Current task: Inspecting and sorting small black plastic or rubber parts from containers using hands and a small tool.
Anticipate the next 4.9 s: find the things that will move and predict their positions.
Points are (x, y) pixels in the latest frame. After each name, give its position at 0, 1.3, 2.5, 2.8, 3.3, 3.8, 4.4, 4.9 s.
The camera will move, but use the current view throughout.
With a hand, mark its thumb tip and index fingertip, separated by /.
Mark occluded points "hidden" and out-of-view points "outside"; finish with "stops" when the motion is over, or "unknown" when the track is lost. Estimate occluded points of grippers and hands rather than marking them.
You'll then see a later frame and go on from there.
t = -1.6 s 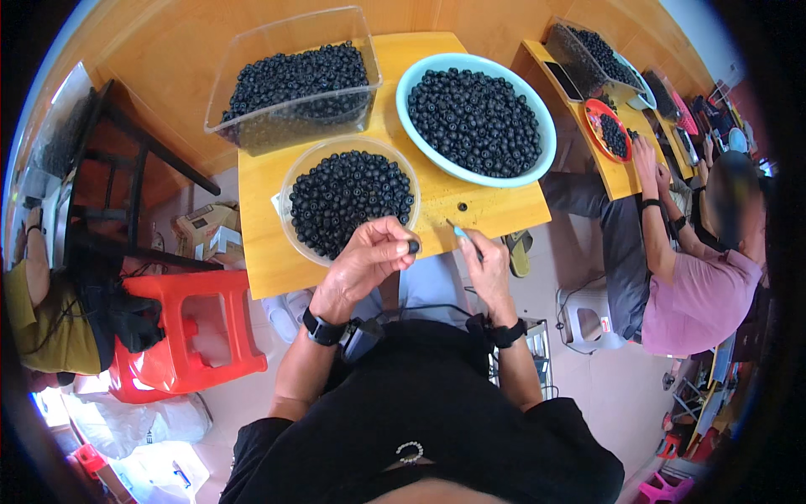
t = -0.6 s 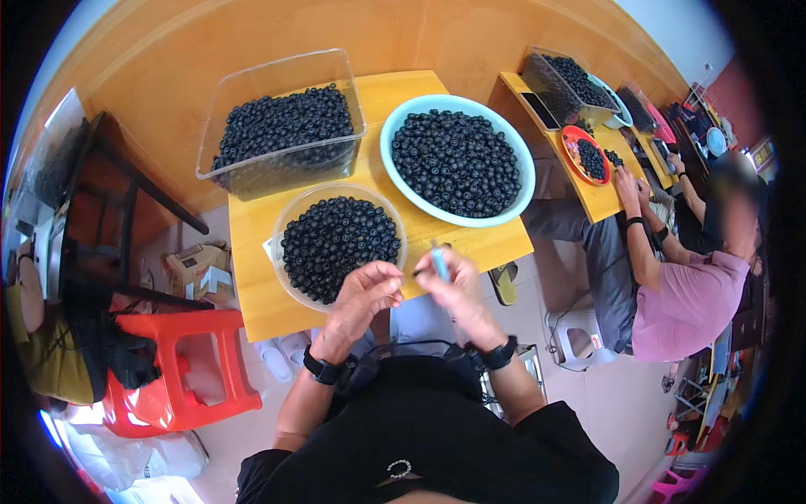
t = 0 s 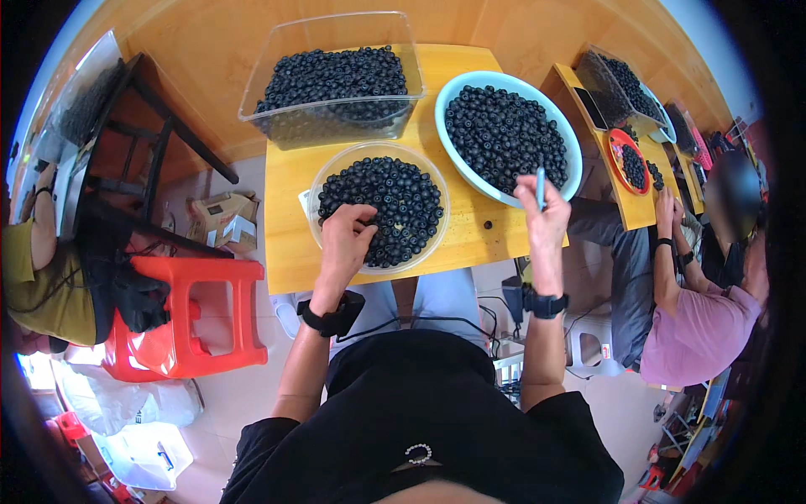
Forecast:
light blue craft knife: (540, 186) (460, 258) (482, 261) (482, 257) (553, 169) (531, 218) (509, 240) (484, 248)
small black bead: hidden (439, 240) (451, 257) (456, 274) hidden hidden hidden hidden
left hand: (371, 228)/(373, 214) (429, 238)/(438, 225) (442, 253)/(444, 240) (448, 271)/(452, 260) (406, 239)/(403, 230) (434, 219)/(439, 203) (420, 234)/(420, 223) (427, 246)/(425, 229)
right hand: (520, 187)/(521, 181) (455, 263)/(455, 254) (462, 269)/(464, 254) (457, 276)/(454, 263) (528, 179)/(531, 167) (515, 220)/(514, 214) (496, 243)/(493, 239) (470, 251)/(468, 247)

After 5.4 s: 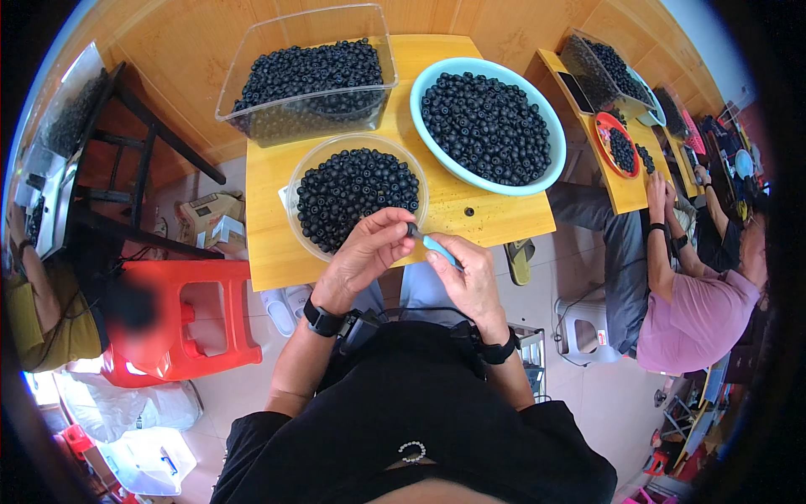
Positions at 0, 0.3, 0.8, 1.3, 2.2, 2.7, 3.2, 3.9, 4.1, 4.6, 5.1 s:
light blue craft knife: (437, 248) (436, 249) (443, 249) (460, 253) (509, 155) (496, 200) (475, 232) (439, 247) (437, 250) (442, 251) (453, 252)
small black bead: (412, 229) (414, 235) (420, 238) (431, 249) hidden hidden hidden hidden hidden hidden hidden
small black bead: hidden hidden hidden hidden hidden hidden hidden (413, 230) (416, 231) (419, 239) (428, 252)
left hand: (399, 227)/(410, 217) (403, 231)/(410, 221) (409, 235)/(411, 231) (422, 244)/(421, 235) (376, 221)/(378, 212) (368, 228)/(368, 219) (386, 234)/(378, 222) (405, 231)/(411, 216) (405, 231)/(412, 219) (408, 236)/(408, 231) (422, 250)/(419, 238)
right hand: (431, 254)/(432, 240) (430, 256)/(432, 242) (438, 251)/(439, 239) (439, 259)/(439, 241) (485, 168)/(486, 165) (474, 206)/(473, 198) (459, 234)/(455, 232) (438, 252)/(438, 244) (432, 255)/(434, 245) (438, 254)/(437, 243) (429, 264)/(431, 242)

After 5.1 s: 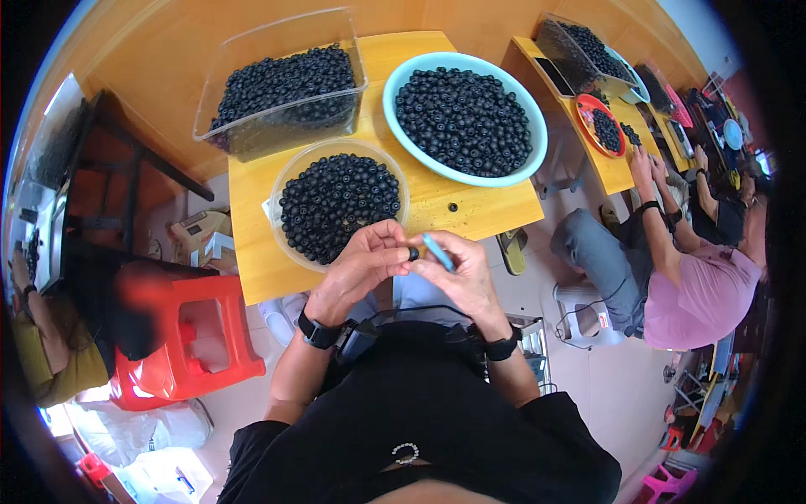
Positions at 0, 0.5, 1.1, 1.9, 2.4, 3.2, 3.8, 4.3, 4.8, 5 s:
light blue craft knife: (437, 251) (431, 245) (520, 132) (459, 225) (431, 238) (425, 251) (435, 253) (452, 248) (442, 244) (474, 201)
small black bead: hidden hidden hidden (352, 230) (389, 234) (402, 237) (410, 244) (414, 246) (423, 252) (448, 209)
left hand: (405, 252)/(402, 240) (405, 259)/(404, 250) (323, 241)/(323, 230) (342, 227)/(349, 221) (380, 230)/(388, 221) (392, 237)/(395, 226) (400, 244)/(398, 238) (407, 246)/(404, 238) (414, 256)/(413, 247) (387, 242)/(390, 229)
right hand: (413, 265)/(414, 243) (408, 270)/(406, 260) (487, 140)/(492, 125) (444, 232)/(442, 231) (424, 249)/(422, 240) (420, 258)/(422, 248) (430, 257)/(432, 248) (431, 256)/(437, 235) (418, 254)/(418, 251) (453, 214)/(456, 208)

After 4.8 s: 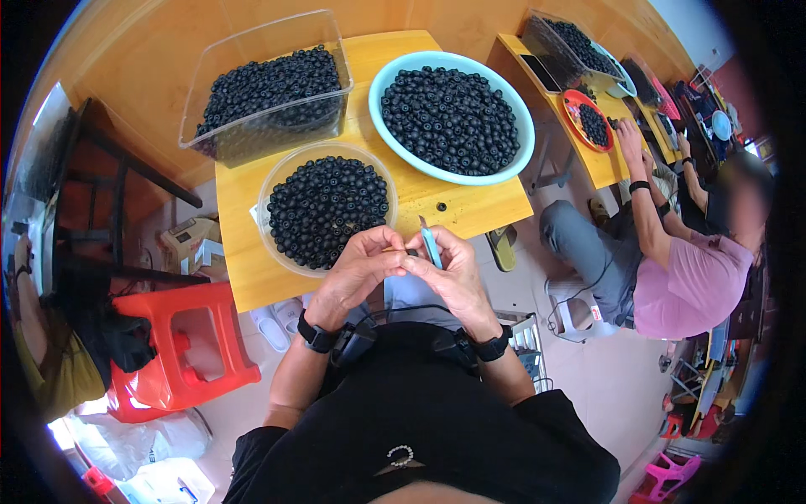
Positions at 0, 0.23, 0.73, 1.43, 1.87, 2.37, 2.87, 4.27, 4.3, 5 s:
light blue craft knife: (431, 244) (462, 200) (492, 128) (441, 223) (440, 237) (431, 237) (412, 240) (431, 244) (428, 246) (479, 101)
small black bead: (412, 253) (435, 208) hidden hidden hidden hidden hidden hidden hidden hidden
small black bead: hidden hidden hidden hidden hidden (357, 218) (384, 228) (406, 244) (407, 246) hidden
left hand: (404, 257)/(402, 248) (376, 244)/(378, 231) (295, 232)/(296, 225) (313, 235)/(312, 221) (312, 239)/(306, 230) (343, 218)/(348, 207) (370, 228)/(379, 215) (399, 241)/(399, 229) (401, 242)/(399, 229) (282, 234)/(279, 227)
right hand: (407, 255)/(407, 252) (440, 214)/(444, 208) (470, 135)/(470, 124) (430, 228)/(428, 226) (429, 242)/(426, 240) (417, 243)/(415, 240) (409, 246)/(409, 236) (414, 256)/(417, 235) (409, 262)/(411, 238) (463, 106)/(469, 91)

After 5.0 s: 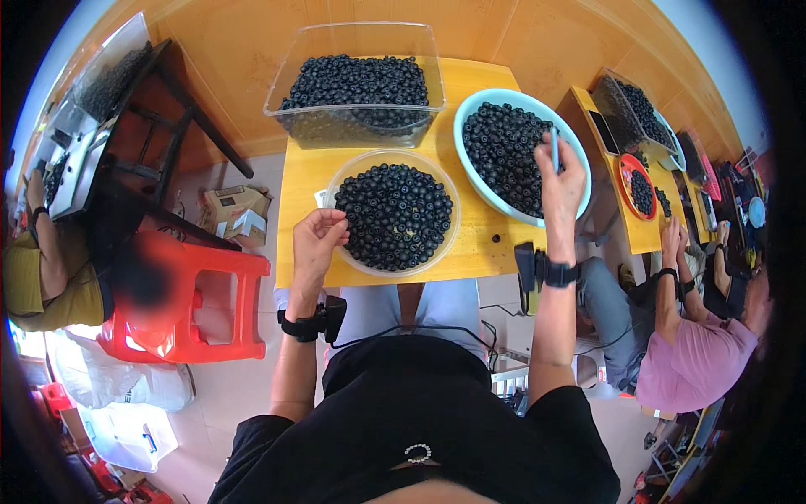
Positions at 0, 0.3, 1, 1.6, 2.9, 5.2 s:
light blue craft knife: (554, 149) (516, 223) (496, 257) (469, 267) (497, 264) (512, 245)
small black bead: hidden hidden (393, 227) (445, 244) (458, 266) hidden
left hand: (345, 223)/(344, 216) (357, 225)/(360, 208) (394, 229)/(393, 218) (437, 243)/(442, 232) (451, 263)/(450, 258) unknown
right hand: (539, 150)/(547, 138) (505, 229)/(507, 219) (486, 259)/(486, 254) (468, 272)/(468, 263) (495, 271)/(496, 262) (507, 253)/(509, 246)

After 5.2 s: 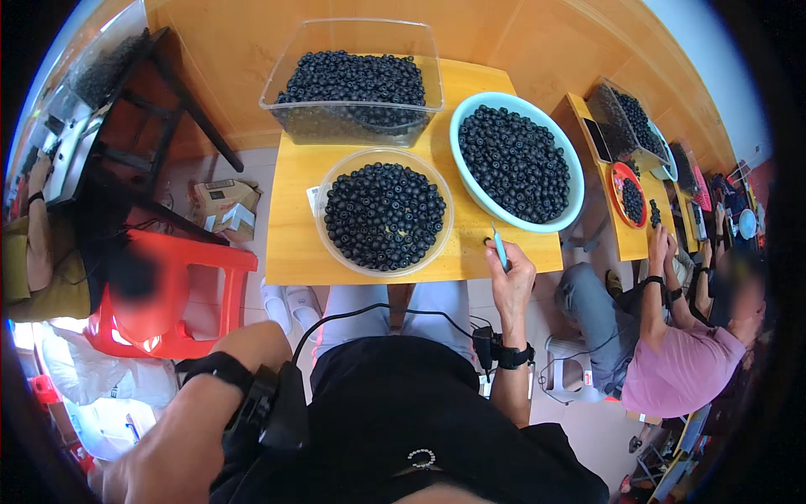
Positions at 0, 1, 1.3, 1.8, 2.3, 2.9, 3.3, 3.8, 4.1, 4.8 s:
light blue craft knife: (500, 248) (478, 262) (480, 265) (475, 266) (480, 267) (473, 268) (474, 271) (491, 273) (476, 269) (530, 230)
small black bead: hidden hidden hidden (402, 229) (448, 246) (456, 250) (457, 257) (457, 265) (453, 277) hidden
right hand: (496, 256)/(497, 249) (472, 267)/(475, 261) (474, 272)/(477, 265) (469, 271)/(471, 266) (478, 275)/(476, 268) (470, 274)/(471, 263) (471, 276)/(472, 265) (480, 275)/(483, 264) (456, 280)/(455, 270) (505, 241)/(508, 233)

